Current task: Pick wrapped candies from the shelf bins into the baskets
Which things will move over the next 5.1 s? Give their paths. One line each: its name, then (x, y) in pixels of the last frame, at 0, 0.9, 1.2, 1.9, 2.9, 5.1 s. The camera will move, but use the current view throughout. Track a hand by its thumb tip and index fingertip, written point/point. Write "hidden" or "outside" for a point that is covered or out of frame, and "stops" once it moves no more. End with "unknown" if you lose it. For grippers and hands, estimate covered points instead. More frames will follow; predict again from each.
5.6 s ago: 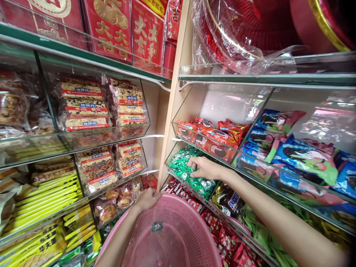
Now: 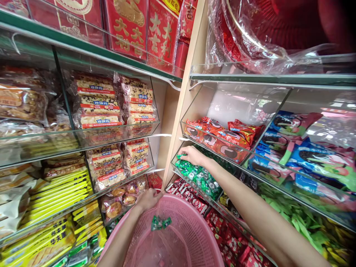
pink plastic basket: (162, 243) (162, 243) (162, 244) (164, 246) (163, 247) outside
right hand: (181, 157)/(180, 157) (187, 167)/(188, 166) (190, 169)/(188, 167) (192, 180)/(186, 173) (197, 180)/(192, 174) unknown

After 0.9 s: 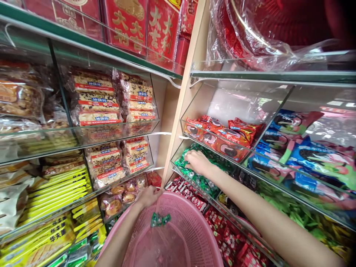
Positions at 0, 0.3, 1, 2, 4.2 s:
pink plastic basket: (161, 240) (161, 241) (163, 243) (162, 244) (161, 266)
right hand: (187, 165)/(188, 164) (189, 167)/(188, 165) (191, 178)/(186, 172) (196, 178)/(191, 172) unknown

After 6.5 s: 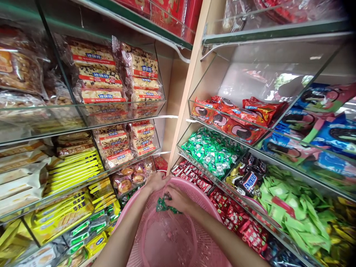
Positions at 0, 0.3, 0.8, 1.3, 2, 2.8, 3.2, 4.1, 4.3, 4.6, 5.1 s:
pink plastic basket: (170, 232) (171, 232) (169, 229) (172, 225) (170, 222) stops
right hand: (166, 202)/(165, 197) (175, 205)/(173, 198) (178, 207)/(176, 204) (190, 171)/(185, 174) (209, 157)/(204, 156) (204, 164)/(208, 166) (208, 162)/(211, 161) (209, 149)/(203, 151) (208, 151)/(204, 150) (209, 150)/(207, 147) (208, 147)/(205, 149)

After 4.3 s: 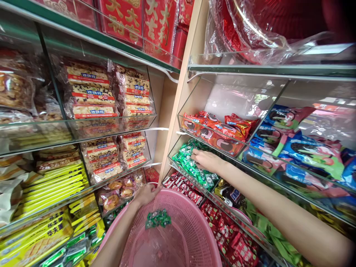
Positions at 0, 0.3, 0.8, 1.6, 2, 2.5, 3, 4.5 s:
right hand: (198, 163)/(194, 161) (199, 161)/(197, 159) (198, 159)/(195, 160) (200, 156)/(197, 155) (194, 167)/(190, 169) (193, 171)/(189, 168) (199, 166)/(191, 166) unknown

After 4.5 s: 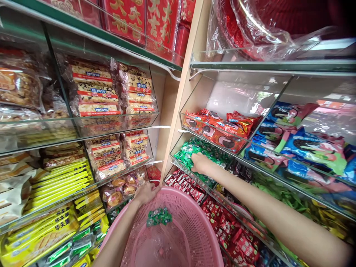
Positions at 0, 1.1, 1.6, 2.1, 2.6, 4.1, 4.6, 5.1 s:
pink plastic basket: (161, 238) (162, 247) (162, 249) (161, 250) (162, 248) (162, 232) (162, 235) (164, 235)
small bunch of green wrapped candies: hidden (206, 166) (167, 202) (160, 208) (162, 207) hidden hidden hidden

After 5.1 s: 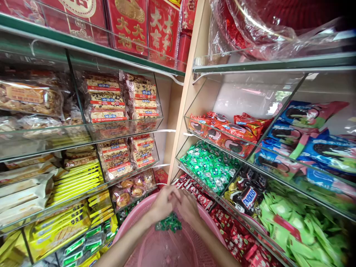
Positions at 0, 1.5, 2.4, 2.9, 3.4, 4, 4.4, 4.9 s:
pink plastic basket: (168, 240) (169, 238) (167, 235) (167, 237) (169, 239) (169, 241) (168, 241) (167, 250)
left hand: (179, 200)/(183, 202) (174, 189)/(170, 194) stops
right hand: (176, 195)/(176, 194) (205, 165)/(198, 157) (199, 163)/(198, 160) (199, 161)/(198, 158) (206, 168)/(205, 160) (203, 168)/(203, 161) (204, 161)/(209, 159) (183, 181)/(188, 184)

